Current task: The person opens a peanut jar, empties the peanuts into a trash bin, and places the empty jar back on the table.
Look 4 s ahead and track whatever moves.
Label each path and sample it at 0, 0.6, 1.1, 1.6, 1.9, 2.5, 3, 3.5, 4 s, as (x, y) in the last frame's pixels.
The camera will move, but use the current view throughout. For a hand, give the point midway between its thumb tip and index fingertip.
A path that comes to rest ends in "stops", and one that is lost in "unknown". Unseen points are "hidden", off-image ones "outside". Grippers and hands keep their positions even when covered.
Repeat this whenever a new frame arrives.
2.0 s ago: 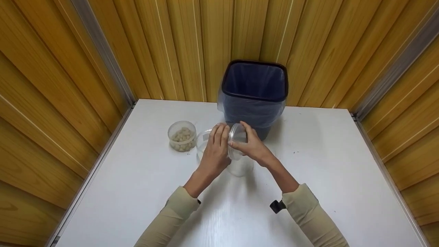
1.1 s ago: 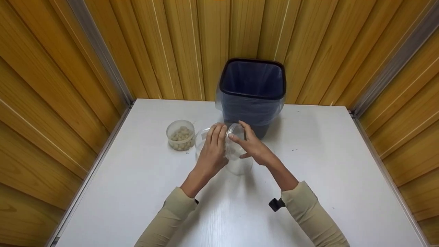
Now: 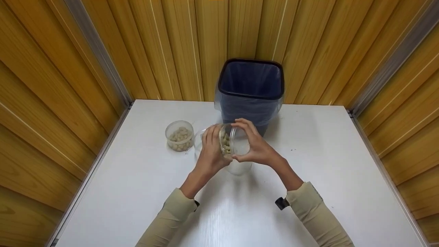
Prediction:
clear plastic peanut jar: (224, 142) (225, 145) (226, 146) (227, 149) (227, 150) (227, 152) (224, 152) (222, 149) (218, 146)
clear round plastic lid: (239, 142) (263, 138) (286, 135) (302, 142) (299, 146) (295, 146) stops
left hand: (230, 146) (227, 148) (227, 150) (228, 152) (228, 153) (227, 156) (225, 155) (223, 153) (219, 150)
right hand: (236, 144) (260, 139) (287, 134) (307, 136) (307, 141) (301, 149) (298, 125) (287, 99) (285, 95)

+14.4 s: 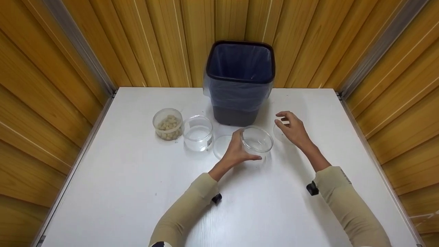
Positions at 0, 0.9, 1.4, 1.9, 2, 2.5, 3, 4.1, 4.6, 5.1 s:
left hand: (256, 145) (259, 143) (261, 142) (260, 142) (260, 142) (260, 141) (254, 137) (215, 135) (198, 137) (188, 138)
right hand: (280, 119) (283, 131) (285, 131) (286, 131) (286, 132) (287, 132) (281, 128) (256, 128) (237, 128) (224, 130)

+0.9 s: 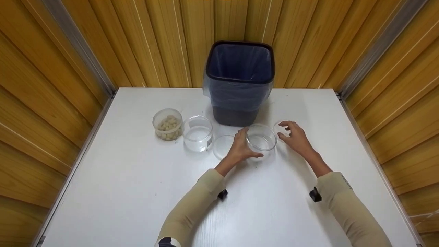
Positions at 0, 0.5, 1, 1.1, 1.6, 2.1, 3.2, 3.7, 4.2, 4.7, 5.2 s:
left hand: (259, 143) (261, 142) (260, 142) (260, 142) (260, 141) (253, 137) (215, 135) (198, 137) (188, 138) (184, 141) (178, 141)
right hand: (283, 131) (284, 131) (286, 131) (286, 132) (286, 132) (281, 128) (256, 128) (236, 129) (224, 131) (211, 133) (202, 136)

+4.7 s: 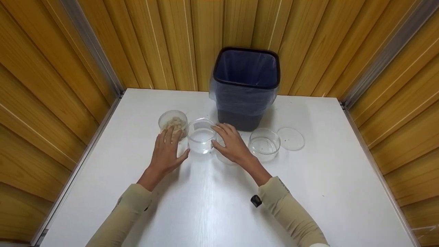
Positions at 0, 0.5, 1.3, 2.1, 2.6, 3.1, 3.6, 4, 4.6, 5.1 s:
clear plastic peanut jar: (174, 126) (174, 126) (175, 125) (174, 124) (170, 121) (175, 119) (192, 127) (195, 130) (196, 134) (198, 140)
clear round plastic lid: (173, 120) (173, 120) (174, 120) (173, 120) (170, 117) (176, 115) (196, 124) (202, 128) (204, 133) (206, 140)
left hand: (188, 142) (183, 142) (174, 128) (175, 128) (172, 124) (178, 121) (197, 130) (202, 136) (204, 139) (207, 142)
right hand: (216, 136) (207, 137) (203, 133) (202, 134) (205, 131) (204, 126) (200, 125) (201, 128) (202, 135) (204, 147)

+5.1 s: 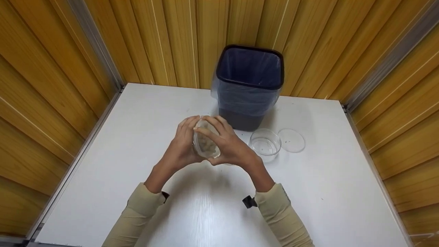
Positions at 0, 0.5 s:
right hand: (204, 146) (213, 127)

